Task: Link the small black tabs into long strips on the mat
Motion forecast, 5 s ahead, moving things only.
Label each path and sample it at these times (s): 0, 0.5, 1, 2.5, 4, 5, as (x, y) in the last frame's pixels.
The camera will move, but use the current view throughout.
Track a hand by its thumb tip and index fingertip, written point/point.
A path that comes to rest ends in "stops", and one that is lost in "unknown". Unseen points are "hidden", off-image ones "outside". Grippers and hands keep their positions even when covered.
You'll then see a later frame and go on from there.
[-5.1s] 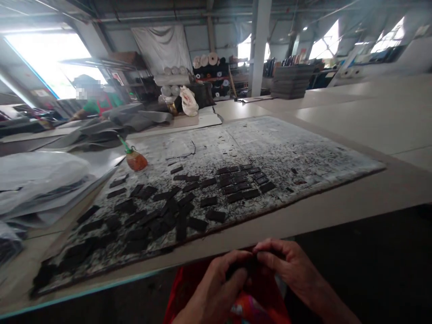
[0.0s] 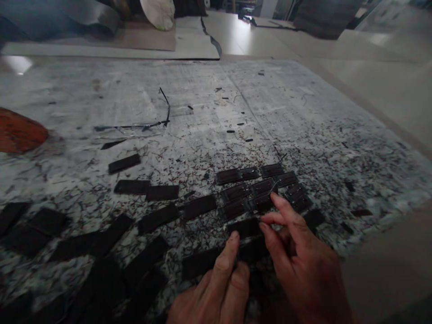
glossy dark brown tab: (263, 203) (263, 203) (263, 203) (267, 205) (272, 222) (312, 240)
right hand: (271, 225)/(271, 197) (264, 223)/(263, 198) (265, 222)/(262, 201) (264, 232)/(263, 202) (277, 259)/(261, 237) (326, 252)/(313, 226)

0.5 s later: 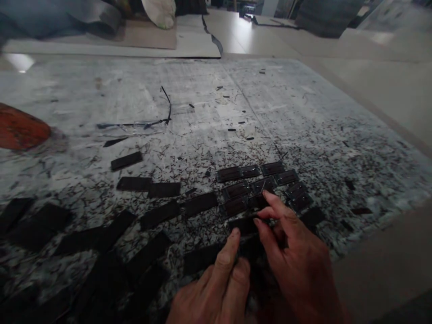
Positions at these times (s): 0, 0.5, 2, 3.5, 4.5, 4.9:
glossy dark brown tab: (260, 202) (260, 202) (268, 202) (273, 219) (313, 236) (303, 250)
small stack of black tabs: hidden hidden hidden hidden (197, 304) outside
right hand: (264, 219)/(264, 195) (266, 219)/(263, 198) (265, 229)/(264, 199) (278, 255)/(261, 233) (325, 247)/(313, 223) (328, 262)/(306, 236)

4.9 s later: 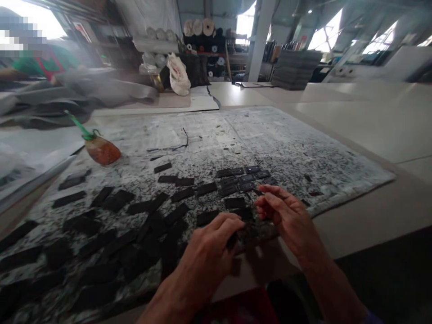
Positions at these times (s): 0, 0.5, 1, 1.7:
glossy dark brown tab: (255, 192) (251, 190) (260, 192) (293, 178)
left hand: (234, 234)/(247, 230) (250, 248)/(266, 242) (250, 247)/(268, 241) (243, 242)/(264, 234)
right hand: (265, 194)/(261, 190) (261, 193)/(256, 188) (271, 192)/(266, 187) (309, 176)/(300, 174)

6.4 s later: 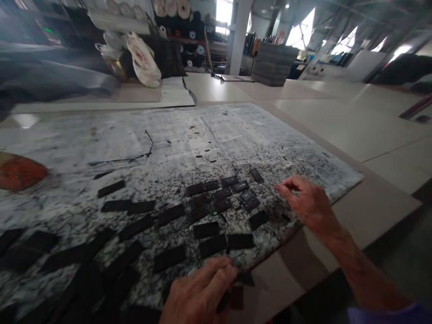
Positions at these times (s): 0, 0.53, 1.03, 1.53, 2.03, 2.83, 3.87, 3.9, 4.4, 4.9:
small black rectangular tab: hidden (240, 271) (267, 229) (253, 202) (248, 206) stops
small stack of black tabs: hidden (223, 290) (213, 319) hidden hidden hidden hidden hidden hidden hidden
left hand: (220, 288)/(236, 275) (227, 287)/(241, 278) (226, 300)/(241, 294) unknown
right hand: (276, 185)/(281, 190) (243, 295)/(238, 262) (269, 235)/(263, 233) (260, 199)/(261, 205) (253, 200)/(253, 207) (254, 200)/(254, 206) (258, 196)/(255, 199) (258, 196)/(255, 200) (259, 197)/(255, 200) (259, 198)/(258, 202)

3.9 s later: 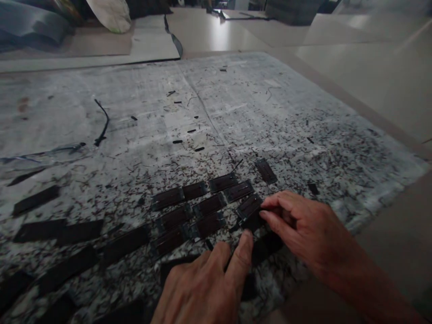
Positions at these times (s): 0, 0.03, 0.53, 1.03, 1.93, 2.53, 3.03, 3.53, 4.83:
small black rectangular tab: (252, 222) (252, 222) (253, 224) (254, 225) (253, 226) (257, 225) (251, 231) (250, 235) (256, 242)
left hand: (219, 276)/(249, 237) (219, 276)/(249, 238) (219, 279)/(249, 241) (218, 276)/(248, 241) (220, 277)/(247, 242) (217, 277)/(249, 240) (217, 283)/(248, 242) (217, 288)/(248, 254) (248, 280)/(252, 302)
right hand: (268, 211)/(263, 215) (268, 211)/(262, 216) (269, 212)/(263, 217) (269, 213)/(268, 220) (281, 239)/(259, 224) (286, 236)/(268, 227) (263, 254)/(256, 227) (257, 271)/(252, 234) (257, 275)/(251, 275)

